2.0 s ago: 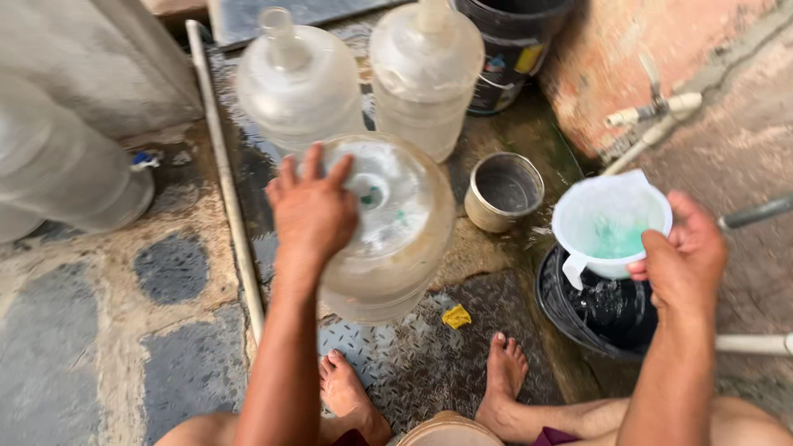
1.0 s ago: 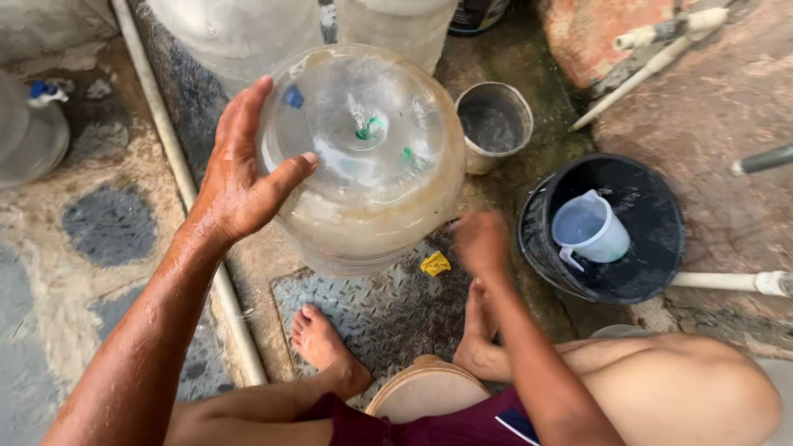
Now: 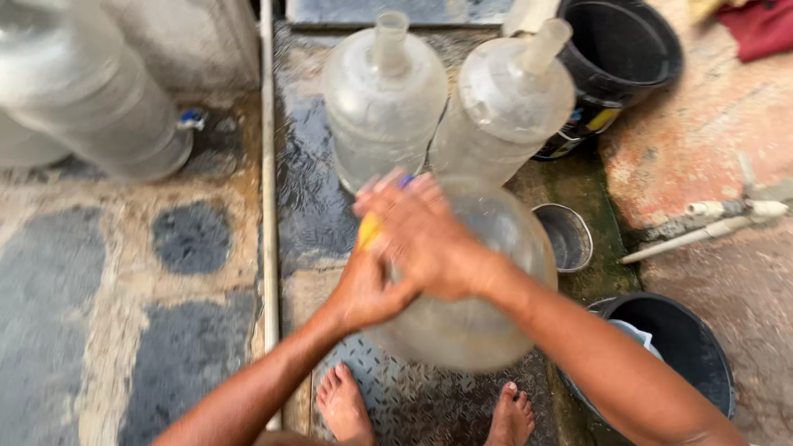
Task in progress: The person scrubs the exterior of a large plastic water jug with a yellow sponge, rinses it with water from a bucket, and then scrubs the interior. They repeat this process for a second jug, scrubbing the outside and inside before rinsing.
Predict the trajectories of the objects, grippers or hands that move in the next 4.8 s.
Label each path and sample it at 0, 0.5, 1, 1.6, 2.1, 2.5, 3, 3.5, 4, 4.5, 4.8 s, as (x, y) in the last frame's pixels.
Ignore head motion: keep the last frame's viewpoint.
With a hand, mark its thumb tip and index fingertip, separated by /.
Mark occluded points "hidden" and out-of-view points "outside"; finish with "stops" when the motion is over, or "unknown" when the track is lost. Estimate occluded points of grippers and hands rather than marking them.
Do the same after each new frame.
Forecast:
large clear plastic water jug with blue tap: (461, 279) (460, 291) (457, 294) (447, 259) (462, 320) (448, 306) (441, 296) (472, 310) (480, 329) (462, 300) (447, 285)
yellow sponge: (369, 229) (427, 192) (442, 198) (497, 266) (491, 247) (486, 232) (516, 286) (449, 214) (501, 227) (435, 256) (488, 254)
left hand: (422, 272)/(384, 197) (407, 280)/(379, 211) (406, 275)/(379, 211) (392, 263)/(367, 206) (447, 282)/(413, 196) (432, 287)/(391, 211) (404, 270)/(345, 222) (432, 280)/(392, 219) (442, 299)/(413, 236) (406, 265)/(373, 214) (399, 264)/(364, 217)
right hand: (401, 226)/(389, 192) (433, 215)/(415, 185) (446, 213)/(435, 182) (477, 309)/(482, 252) (419, 224)/(420, 198) (461, 255)/(474, 210) (495, 295)/(515, 247) (442, 221)/(432, 200) (477, 227)/(466, 204) (446, 279)/(466, 220) (475, 311)/(479, 255)

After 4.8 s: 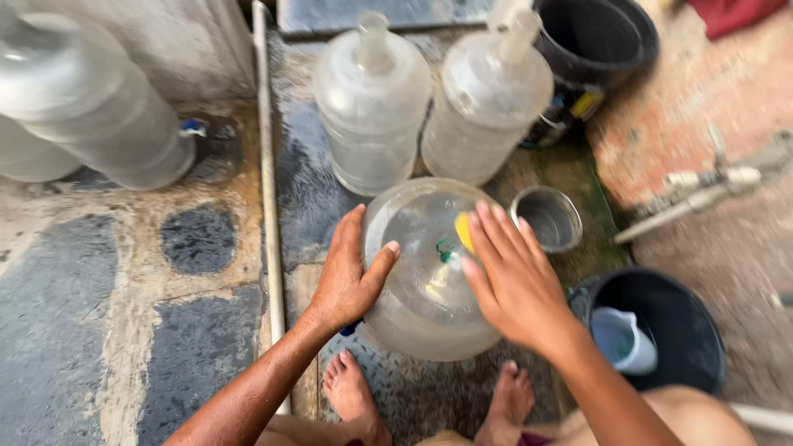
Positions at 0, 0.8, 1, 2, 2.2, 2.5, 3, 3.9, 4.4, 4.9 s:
large clear plastic water jug with blue tap: (436, 270) (453, 297) (441, 291) (443, 279) (428, 271) (437, 257) (406, 250) (420, 264) (422, 261) (437, 268)
yellow sponge: (466, 232) (378, 235) (456, 199) (408, 235) (464, 304) (391, 238) (462, 240) (426, 176) (451, 231) (426, 224)
left hand: (390, 252)/(355, 213) (407, 266)/(381, 220) (390, 260)/(363, 219) (385, 247)/(362, 209) (372, 240)/(354, 202) (376, 234)/(359, 195) (371, 222)/(336, 177) (377, 235)/(333, 192) (377, 233)/(345, 195) (394, 257)/(363, 197)
right hand: (461, 290)/(462, 238) (400, 232)/(388, 209) (452, 207)/(444, 194) (438, 275)/(429, 243) (473, 306)/(466, 276) (426, 298)/(404, 253) (458, 288)/(448, 256) (391, 231)/(410, 178) (432, 304)/(425, 240) (429, 222)/(425, 204)

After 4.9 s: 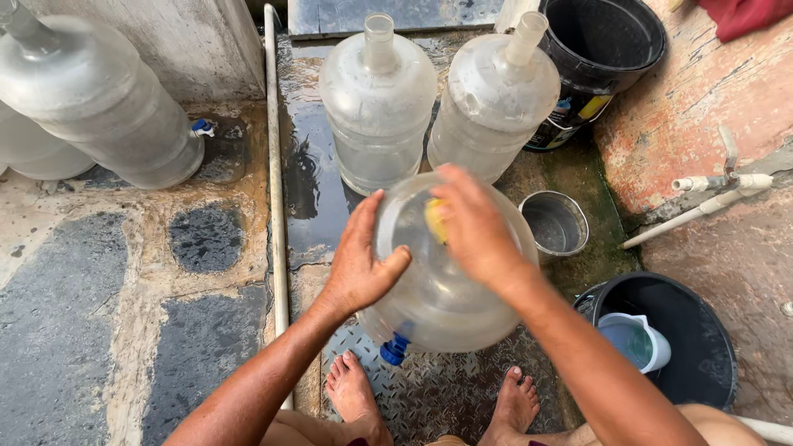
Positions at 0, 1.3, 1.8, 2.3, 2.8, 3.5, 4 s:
large clear plastic water jug with blue tap: (446, 264) (472, 307) (436, 261) (450, 279) (433, 270) (441, 262) (409, 238)
yellow sponge: (436, 219) (403, 255) (475, 271) (395, 205) (462, 186) (474, 285) (497, 202)
left hand: (403, 252)/(373, 192) (421, 275)/(368, 201) (390, 235)/(386, 188) (423, 269)/(368, 193) (398, 269)/(350, 202) (405, 250)/(364, 194) (371, 214)/(363, 188)
right hand: (439, 217)/(435, 200) (438, 226)/(420, 196) (491, 265)/(484, 219) (409, 194)/(400, 176) (453, 193)/(446, 162) (491, 282)/(472, 249) (500, 223)/(475, 197)

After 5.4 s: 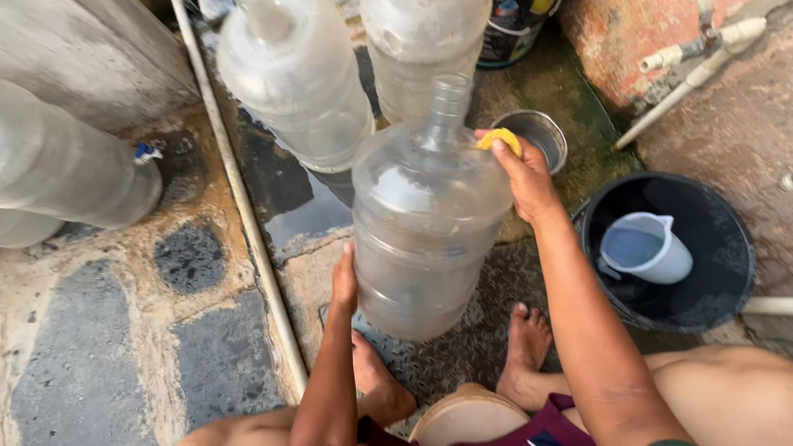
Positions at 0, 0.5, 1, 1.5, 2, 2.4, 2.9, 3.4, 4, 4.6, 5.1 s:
large clear plastic water jug with blue tap: (428, 223) (412, 215) (398, 257) (396, 243) (386, 248) (372, 250) (395, 211) (381, 202) (376, 224) (394, 241) (425, 215)
translucent white plastic mug: (644, 249) (644, 249) (644, 249) (644, 249) (644, 249) (644, 249) (644, 249) (644, 249) (644, 249) (644, 249) (622, 274)
yellow sponge: (498, 141) (429, 121) (391, 179) (359, 228) (414, 214) (453, 204) (437, 193) (416, 179) (395, 188) (475, 198) (603, 254)
left hand: (348, 247)/(364, 243) (359, 167)/(302, 113) (268, 233)/(237, 244) (265, 234)/(238, 240) (264, 239)/(230, 247) (251, 238)/(217, 246) (404, 163)/(379, 149) (325, 242)/(307, 212) (285, 267)/(260, 258) (293, 242)/(270, 234) (390, 190)/(360, 169)
right hand: (495, 145)/(481, 137) (435, 126)/(422, 117) (417, 244)/(425, 210) (392, 264)/(405, 227) (406, 246)/(408, 224) (443, 217)/(450, 199) (408, 243)/(412, 200) (438, 186)/(428, 165) (405, 186)/(395, 183) (495, 199)/(495, 196) (604, 263)/(622, 245)

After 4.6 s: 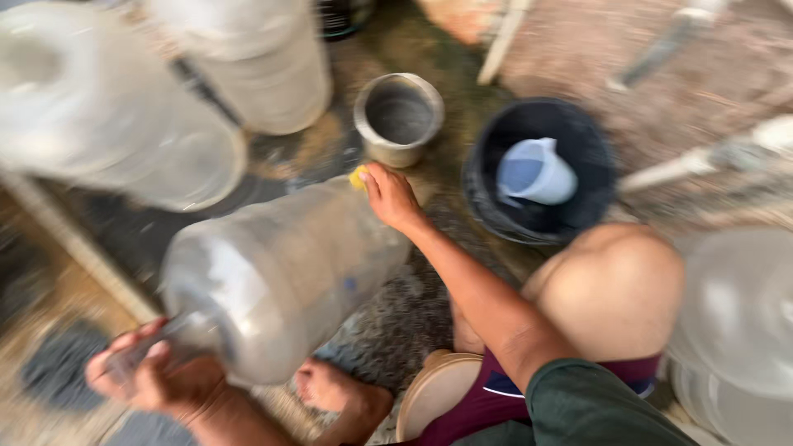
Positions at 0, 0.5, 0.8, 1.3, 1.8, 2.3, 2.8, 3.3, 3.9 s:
large clear plastic water jug with blue tap: (285, 275) (299, 243) (294, 229) (327, 196) (317, 206) (301, 201) (297, 228) (283, 287) (294, 269)
translucent white plastic mug: (537, 172) (521, 189) (529, 139) (447, 58) (513, 86) (521, 178) stops
yellow sponge: (359, 177) (500, 174) (569, 122) (424, 1) (493, 54) (387, 107) (328, 137) (335, 204) hidden
left hand: (158, 341)/(118, 352) (244, 235)/(190, 231) (290, 189)/(243, 174) (380, 114)/(332, 86) (356, 89)/(311, 87) (263, 113)/(246, 111) (296, 254)/(267, 225) (163, 365)/(126, 364) (140, 371)/(127, 367)
right hand: (380, 171)/(379, 166) (504, 182)/(512, 159) (544, 132)/(556, 103) outside (494, 64)/(475, 28) (316, 131)/(297, 103) (347, 147)/(330, 123) (331, 213)/(317, 197) (288, 270)/(274, 238)

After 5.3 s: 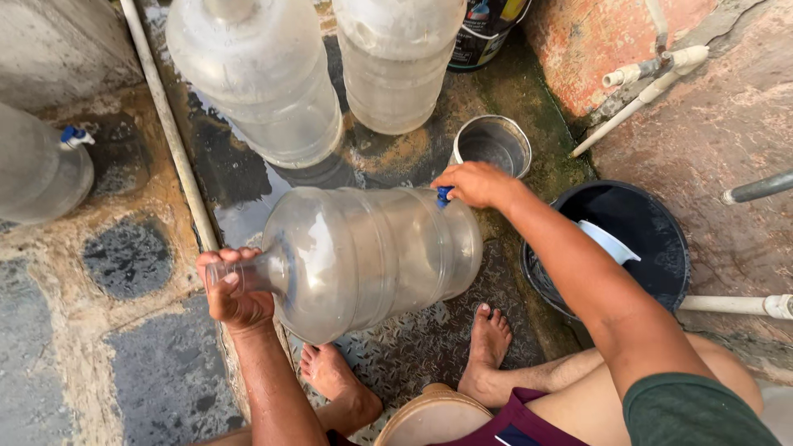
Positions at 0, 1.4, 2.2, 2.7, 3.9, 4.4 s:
large clear plastic water jug with blue tap: (369, 258) (377, 262) (392, 214) (389, 228) stops
yellow sponge: hidden (375, 302) (446, 213) (460, 239) (456, 247) (458, 268)
left hand: (229, 276)/(213, 254) (245, 253)/(231, 242) (451, 181)/(403, 152) (453, 244)/(443, 220) (426, 256)/(427, 225) (445, 272)/(444, 249)
right hand: (451, 196)/(432, 186) (370, 304)/(375, 254) (445, 233)/(458, 179) (474, 239)/(490, 191) (497, 236)/(490, 222) (477, 284)/(471, 291)

